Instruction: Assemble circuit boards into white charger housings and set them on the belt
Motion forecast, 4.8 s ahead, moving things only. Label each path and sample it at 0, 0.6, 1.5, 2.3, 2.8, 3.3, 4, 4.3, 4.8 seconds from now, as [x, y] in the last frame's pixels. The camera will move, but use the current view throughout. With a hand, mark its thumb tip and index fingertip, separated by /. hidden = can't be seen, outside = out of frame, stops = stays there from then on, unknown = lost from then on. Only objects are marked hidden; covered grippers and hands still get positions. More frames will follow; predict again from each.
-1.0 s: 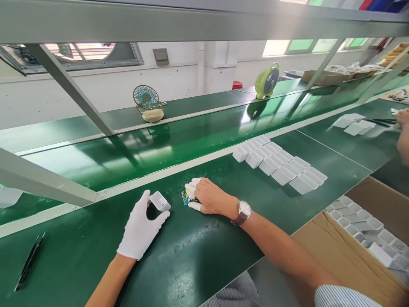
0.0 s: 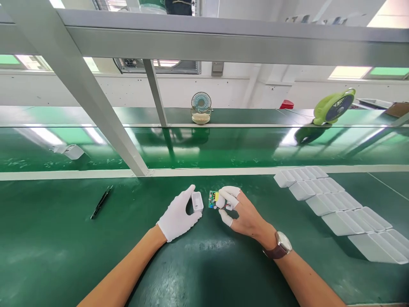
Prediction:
white charger housing: [197, 201] [198, 207] [200, 211] [200, 211] [201, 211] [203, 210] [206, 208] stops
circuit board with white plug cap: [216, 200] [210, 207] [208, 211] [207, 210] [207, 211] [209, 211] [200, 202] stops
left hand: [198, 212]/[192, 186] [197, 215]/[199, 190] [199, 214]/[208, 196] stops
right hand: [226, 211]/[216, 196] [221, 220]/[213, 205] [217, 221]/[208, 209] [217, 221]/[208, 208] [215, 220]/[209, 204] [213, 225]/[214, 201] [216, 220]/[207, 206] stops

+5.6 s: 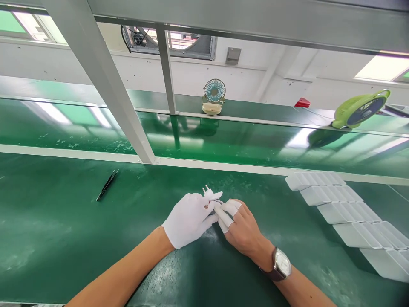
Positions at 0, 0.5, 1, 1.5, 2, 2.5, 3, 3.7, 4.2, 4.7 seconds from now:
circuit board with white plug cap: [213, 197] [213, 198] [213, 198] [214, 199] [214, 198] [213, 199] [212, 200] [213, 197] [219, 188] [215, 190]
left hand: [218, 214]/[216, 210] [212, 213]/[209, 215] [211, 213]/[210, 213] [210, 210]/[206, 218] [210, 209]/[206, 217] [205, 204]/[202, 216] [200, 197]/[205, 196] [201, 195]/[205, 197] [215, 219]/[212, 189] [217, 222]/[217, 197]
right hand: [223, 216]/[214, 206] [223, 219]/[214, 214] [224, 219]/[213, 210] [225, 219]/[222, 228] [224, 218]/[223, 229] [219, 213]/[215, 206] [217, 212]/[208, 203] [217, 210]/[213, 196] [225, 199]/[217, 191] [221, 202]/[211, 202]

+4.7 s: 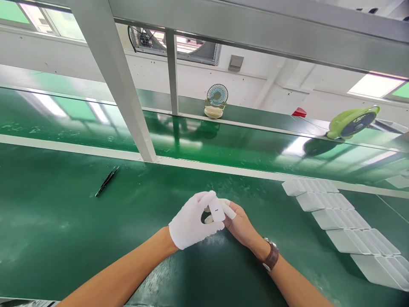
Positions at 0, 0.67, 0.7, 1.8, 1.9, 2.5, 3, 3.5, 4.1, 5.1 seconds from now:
white charger housing: [217, 211] [216, 212] [215, 210] [212, 203] stops
left hand: [217, 222]/[218, 197] [216, 221]/[222, 201] [214, 218]/[219, 197] [211, 207]/[213, 198] stops
right hand: [221, 203]/[211, 202] [222, 203]/[212, 199] [222, 203]/[214, 197] [219, 211]/[216, 203] [219, 211]/[216, 203] [219, 212]/[217, 199] [220, 210]/[219, 197] [219, 211]/[215, 199] [219, 211]/[219, 198] [217, 212]/[218, 194]

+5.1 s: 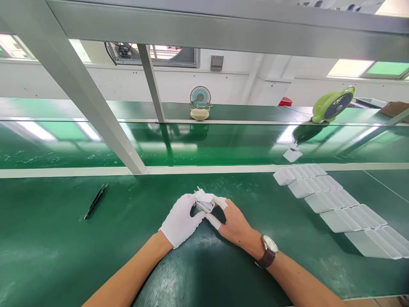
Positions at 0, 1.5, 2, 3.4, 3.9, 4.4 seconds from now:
white charger housing: [204, 206] [194, 188] [176, 153] hidden hidden hidden
circuit board with white plug cap: [204, 197] [188, 182] [171, 147] hidden hidden hidden
white charger housing: [366, 245] [366, 245] [366, 245] [365, 233] [279, 193] hidden
left hand: [203, 210]/[204, 203] [199, 189]/[189, 185] [180, 154]/[171, 152] [394, 275]/[388, 262] [294, 216]/[289, 211] unknown
right hand: [211, 215]/[209, 196] [212, 213]/[210, 207] [213, 214]/[211, 208] unknown

